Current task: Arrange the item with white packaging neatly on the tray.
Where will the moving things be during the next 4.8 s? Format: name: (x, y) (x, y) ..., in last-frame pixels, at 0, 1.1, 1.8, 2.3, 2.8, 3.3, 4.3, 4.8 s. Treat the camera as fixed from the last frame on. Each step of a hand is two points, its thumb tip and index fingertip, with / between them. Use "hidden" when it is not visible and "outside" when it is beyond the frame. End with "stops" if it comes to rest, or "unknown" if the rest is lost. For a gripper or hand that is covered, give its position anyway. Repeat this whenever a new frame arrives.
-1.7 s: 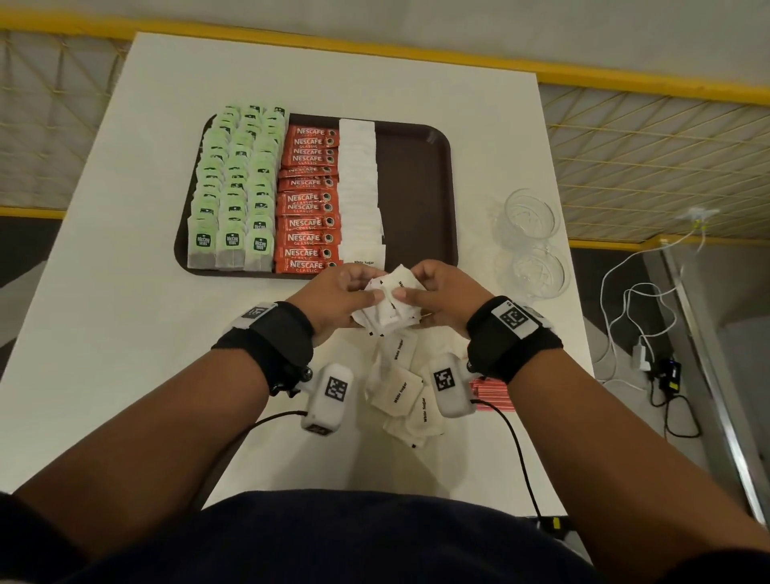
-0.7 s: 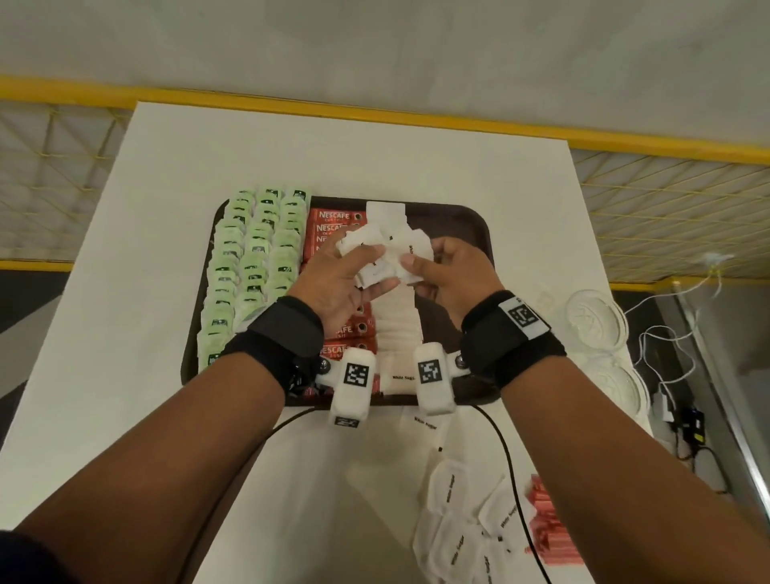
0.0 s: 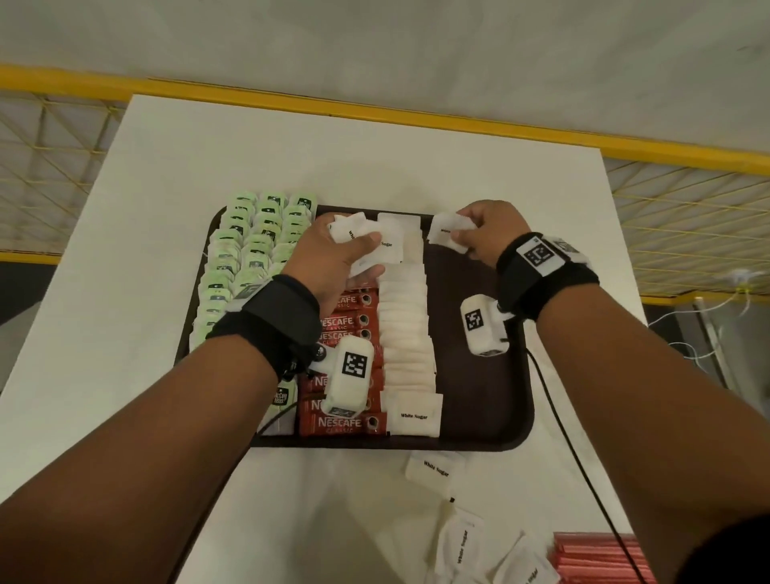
bunch of white sugar packets: (368, 241) (375, 251) (389, 246) (385, 266) (389, 262) (388, 264) (381, 271) (391, 274)
left hand: (377, 235)/(363, 219) (382, 251)/(379, 235) (402, 254)/(391, 238) (384, 270)/(387, 253) (398, 265)/(386, 246) (387, 268)/(385, 252) (387, 275)/(383, 260) (400, 280)/(394, 257)
right hand: (450, 234)/(452, 225) (456, 247)/(457, 246) (412, 253)/(420, 254) (458, 245)/(463, 244) (410, 263)/(416, 265) (464, 258)/(464, 251) (457, 270)/(465, 275) (424, 261)/(432, 271)

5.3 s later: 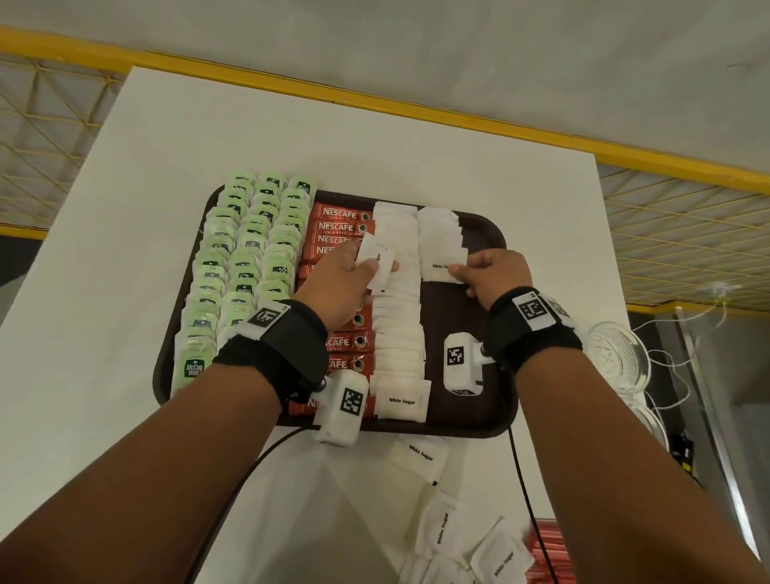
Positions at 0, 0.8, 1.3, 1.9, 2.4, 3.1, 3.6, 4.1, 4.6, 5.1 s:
bunch of white sugar packets: hidden hidden hidden outside outside outside outside (438, 565) outside (414, 462)
left hand: (373, 257)/(384, 246) (385, 272)/(387, 240) (386, 300)/(390, 284) (461, 559)/(444, 529) outside/(406, 536) outside outside/(425, 561) (443, 578)/(425, 524) (468, 568)/(458, 514) (418, 468)/(409, 409)
right hand: (449, 263)/(461, 268) (455, 281)/(462, 278) (455, 281)/(472, 295) outside/(493, 580) outside/(477, 583) outside/(470, 581) outside outside outside/(493, 566) (437, 456)/(446, 438)

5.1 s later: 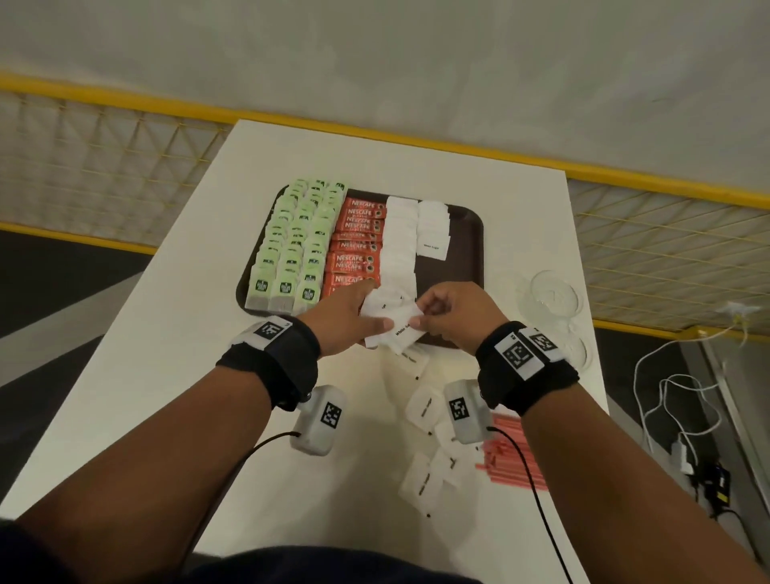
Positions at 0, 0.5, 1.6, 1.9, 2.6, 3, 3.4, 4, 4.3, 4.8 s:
bunch of white sugar packets: (392, 318) (374, 247) (379, 248) (382, 252) (386, 254) (399, 262) (437, 265) (432, 271) stops
left hand: (395, 322)/(393, 295) (379, 248)/(379, 235) (379, 242)/(385, 238) (387, 248)/(385, 240) (379, 249)/(393, 243) (389, 251)/(391, 249) (393, 243)/(398, 247) (397, 261)/(400, 266) (417, 316)/(420, 320) (412, 379)/(422, 360)
right hand: (409, 323)/(417, 316) (448, 260)/(455, 261) (447, 256)/(451, 258) (443, 253)/(452, 259) (440, 271)/(447, 268) (427, 246)/(440, 254) (443, 265)/(446, 264) (441, 268)/(457, 275) (448, 330)/(459, 330) (464, 439)/(452, 402)

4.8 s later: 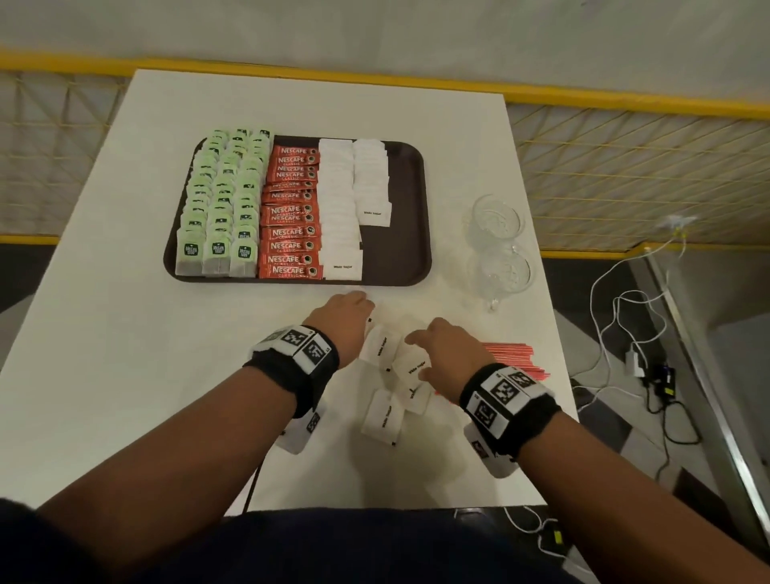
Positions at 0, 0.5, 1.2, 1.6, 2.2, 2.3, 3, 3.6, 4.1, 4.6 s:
bunch of white sugar packets: hidden hidden (351, 313) (379, 328) (380, 327) (379, 322) (378, 348) (363, 347) (355, 341) (351, 344)
left hand: (364, 320)/(373, 302) (349, 335)/(349, 308) (349, 324)/(342, 307) (388, 345)/(367, 324) (383, 333)/(372, 333) (383, 324)/(381, 322) (382, 353)/(380, 334) (367, 349)/(364, 334) (359, 343)/(357, 327) (354, 345)/(351, 328)
right hand: (421, 369)/(407, 337) (414, 365)/(407, 343) (418, 370)/(405, 352) (426, 354)/(413, 339) (416, 346)/(410, 333) (408, 342)/(404, 331) (415, 392)/(418, 359) (419, 385)/(414, 372) (397, 413)/(388, 388) (385, 416)/(385, 394)

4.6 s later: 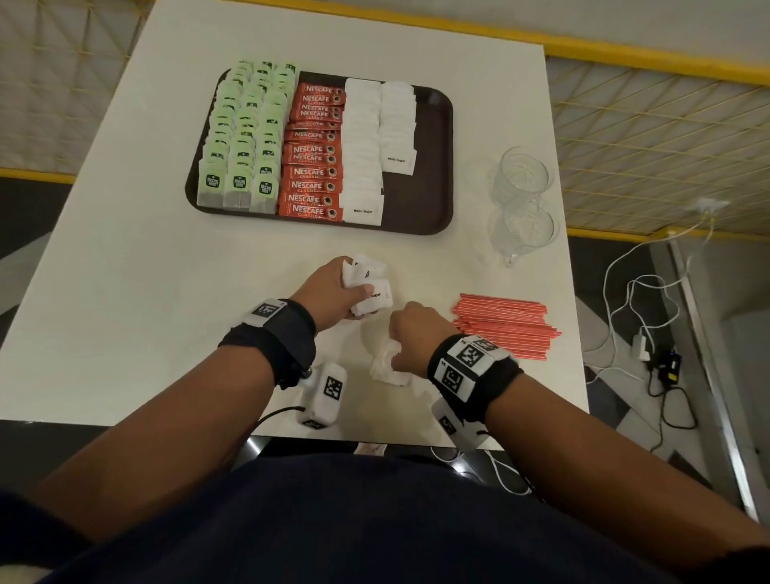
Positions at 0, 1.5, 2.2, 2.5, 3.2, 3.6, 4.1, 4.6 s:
bunch of white sugar packets: (367, 285) (342, 163) (345, 173) (352, 174) (343, 171) (366, 185) (352, 186) (376, 199)
left hand: (370, 287)/(368, 270) (339, 160)/(338, 146) (340, 166)/(345, 157) (347, 169)/(348, 158) (347, 165)/(352, 160) (370, 185)/(373, 176) (350, 165)/(360, 176) (378, 176)/(388, 195)
right hand: (395, 357)/(396, 338) (395, 171)/(411, 168) (411, 176)/(417, 179) (403, 172)/(422, 170) (409, 189)/(416, 189) (374, 171)/(381, 174) (410, 202)/(419, 200) (377, 177)/(388, 178)

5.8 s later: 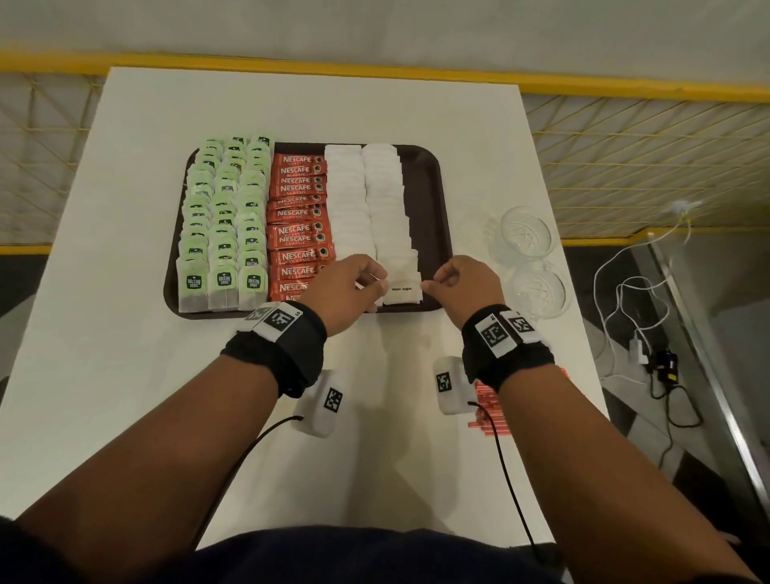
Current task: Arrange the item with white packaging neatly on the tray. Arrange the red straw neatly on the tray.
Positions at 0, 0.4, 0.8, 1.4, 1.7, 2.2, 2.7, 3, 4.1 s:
bundle of red straws: (490, 419) (490, 419) (523, 410) (514, 419) (512, 417) (509, 416) (507, 420) (504, 419) (335, 173)
left hand: (385, 279)/(384, 277) (498, 368)/(494, 369) (528, 435)/(530, 404) (504, 427)/(507, 410) (502, 422)/(507, 411) (503, 422)/(506, 408) (500, 433)/(507, 413) (498, 432)/(500, 411) (440, 218)/(465, 208)
right hand: (424, 281)/(437, 280) (533, 390)/(538, 383) (540, 452)/(538, 404) (548, 434)/(540, 422) (546, 438)/(534, 421) (533, 439)/(532, 416) (529, 441)/(524, 416) (531, 442)/(526, 425) (325, 315)/(289, 267)

